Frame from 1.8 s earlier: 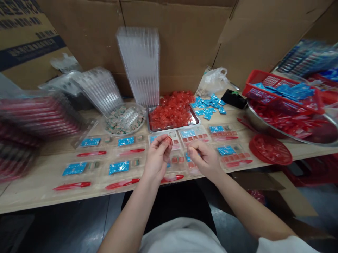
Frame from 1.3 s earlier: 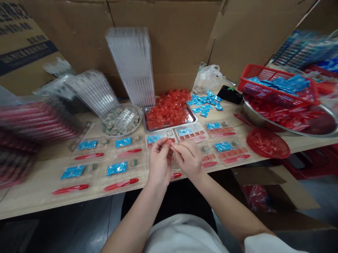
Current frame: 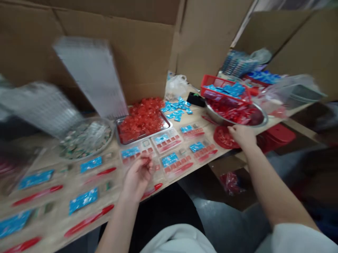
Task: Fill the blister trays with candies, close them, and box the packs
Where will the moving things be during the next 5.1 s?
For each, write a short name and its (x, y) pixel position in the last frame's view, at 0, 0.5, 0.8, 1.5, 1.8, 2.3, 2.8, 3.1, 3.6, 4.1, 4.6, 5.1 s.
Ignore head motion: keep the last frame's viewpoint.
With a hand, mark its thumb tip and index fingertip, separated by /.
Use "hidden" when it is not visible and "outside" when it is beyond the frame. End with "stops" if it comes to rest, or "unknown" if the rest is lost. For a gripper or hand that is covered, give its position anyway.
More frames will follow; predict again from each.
red square candy: (146, 161) (154, 164) (140, 173) (123, 172) (123, 172) hidden hidden hidden hidden hidden hidden hidden
red square candy: hidden hidden hidden hidden (139, 126) (136, 148) (158, 150) (160, 150) hidden hidden hidden hidden
red square candy: hidden hidden hidden hidden hidden hidden hidden hidden hidden hidden (138, 131) (138, 162)
left hand: (149, 160)/(147, 156) (158, 162)/(160, 165) (141, 187)/(143, 186) (136, 191)/(141, 186) (125, 181)/(130, 175) (133, 150)/(133, 144) (157, 155)/(156, 147) (163, 158)/(156, 144) (166, 162)/(160, 147) (142, 169)/(146, 163) (127, 161)/(129, 156) (135, 161)/(136, 161)
right hand: (232, 128)/(232, 132) (182, 153)/(176, 145) (148, 170)/(144, 168) (139, 130)/(139, 129) (137, 126)/(140, 127) (138, 143)/(140, 146) (163, 147)/(163, 148) (170, 156)/(171, 153) (185, 147)/(185, 146) (193, 129)/(193, 129) (139, 133)/(138, 131) (139, 165)/(138, 159)

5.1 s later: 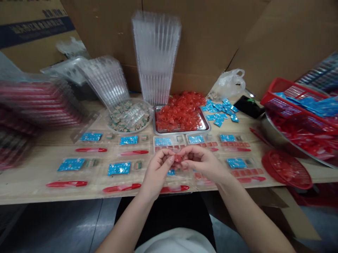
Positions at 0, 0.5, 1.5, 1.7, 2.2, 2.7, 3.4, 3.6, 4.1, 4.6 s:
clear blister tray with red candies: (174, 166) (174, 166) (174, 166) (174, 166) (174, 166) (172, 159) (151, 151) (113, 163) (122, 176) (122, 179)
red square candy: (178, 159) (177, 164) (172, 182) (168, 177) (159, 159) (157, 158) hidden hidden hidden hidden
left hand: (175, 156)/(174, 156) (178, 164)/(178, 165) (166, 183)/(162, 180) (166, 180)/(161, 176) (153, 180)/(156, 174) (157, 171)/(158, 171) (139, 156)/(135, 142) (93, 163)/(97, 148) (107, 169)/(110, 155) (106, 191)/(109, 175)
right hand: (181, 162)/(179, 155) (180, 165)/(182, 164) (168, 182)/(172, 183) (167, 179)/(169, 177) (161, 162)/(158, 161) (187, 164)/(183, 152) (207, 160)/(204, 152) (172, 168)/(168, 162) (143, 190)/(133, 182) (139, 193)/(132, 184)

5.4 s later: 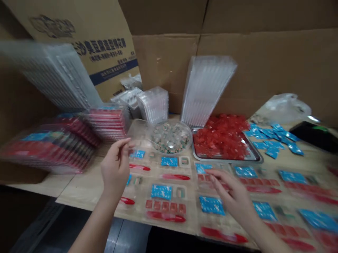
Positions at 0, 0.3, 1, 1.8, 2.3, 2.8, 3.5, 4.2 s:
clear blister tray: (136, 135) (200, 196) (221, 210) (238, 216) (231, 220) (223, 211) stops
red square candy: hidden hidden hidden (222, 189) (229, 201) (219, 197) (221, 203) (221, 203)
red square candy: hidden hidden hidden hidden hidden hidden (213, 152) (236, 205)
left hand: (131, 149)/(134, 142) (187, 177)/(188, 173) (210, 222)/(223, 210) (228, 199)/(228, 185) (225, 223)/(230, 221) (215, 239)/(217, 241) (213, 238)/(216, 239) (226, 229)/(223, 219)
right hand: (210, 180)/(204, 174) (226, 184)/(215, 177) (213, 148)/(210, 144) (239, 197)/(231, 192) (248, 213)/(243, 205) (229, 205)/(221, 205) (216, 154)/(213, 153) (245, 207)/(239, 202)

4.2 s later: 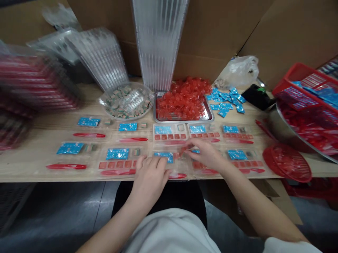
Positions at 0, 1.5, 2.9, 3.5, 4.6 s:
red square candy: (181, 151) (191, 169) (197, 178) (181, 156) hidden
left hand: (169, 168)/(169, 162) (185, 173)/(190, 175) (190, 174)/(187, 178) (170, 177)/(175, 174) (180, 165)/(186, 160)
right hand: (187, 151)/(184, 149) (193, 167)/(190, 162) (204, 174)/(199, 174) (186, 156)/(180, 154) (184, 116)/(181, 114)

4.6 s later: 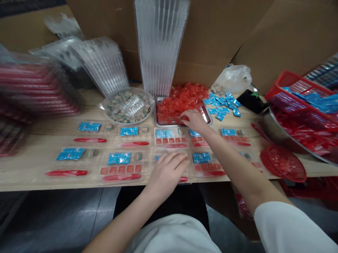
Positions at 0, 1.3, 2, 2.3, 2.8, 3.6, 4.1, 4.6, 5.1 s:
red square candy: (183, 119) (170, 158) hidden hidden hidden hidden hidden hidden hidden
red square candy: hidden hidden (175, 116) (166, 154) (170, 156) hidden hidden hidden hidden
red square candy: hidden hidden hidden hidden hidden (173, 122) (168, 149) (165, 148) (164, 146)
left hand: (182, 169)/(188, 164) (162, 182)/(167, 180) (160, 181)/(166, 177) (160, 156)/(162, 154) (162, 181)/(165, 176) (157, 171)/(161, 168) (165, 153)/(168, 148) (162, 153)/(166, 147) (163, 151)/(162, 144)
right hand: (183, 120)/(180, 119) (174, 161)/(171, 156) (176, 117)/(175, 118) (169, 148)/(170, 153) (168, 159)/(167, 158) (172, 122)/(169, 122) (168, 144)/(169, 152) (167, 151)/(162, 151) (169, 152)/(166, 144)

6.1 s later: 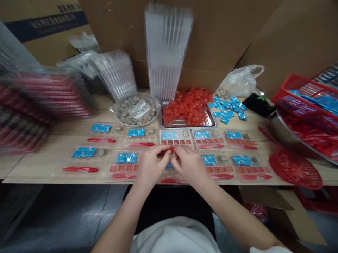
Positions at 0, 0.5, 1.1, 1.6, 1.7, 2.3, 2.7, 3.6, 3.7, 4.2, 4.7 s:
red square candy: (172, 149) (175, 146) (177, 155) (172, 156) (168, 157) (166, 164) (180, 175) (178, 176) (175, 176) (161, 156) (159, 156)
left hand: (169, 152)/(172, 148) (171, 151)/(173, 149) (171, 158)/(172, 158) (172, 157)/(171, 153) (171, 157)/(171, 156) (163, 167)/(163, 166) (152, 174)/(156, 172) (176, 177)/(175, 177) (173, 175)/(171, 178) (157, 177)/(160, 171) (158, 177)/(162, 176)
right hand: (175, 154)/(174, 157) (177, 152)/(177, 157) (182, 158)/(180, 163) (177, 162)/(175, 164) (175, 165)/(173, 162) (167, 161)/(164, 161) (187, 177)/(182, 172) (179, 178)/(177, 172) (175, 177)/(172, 167) (162, 159)/(160, 156) (204, 160)/(194, 147)

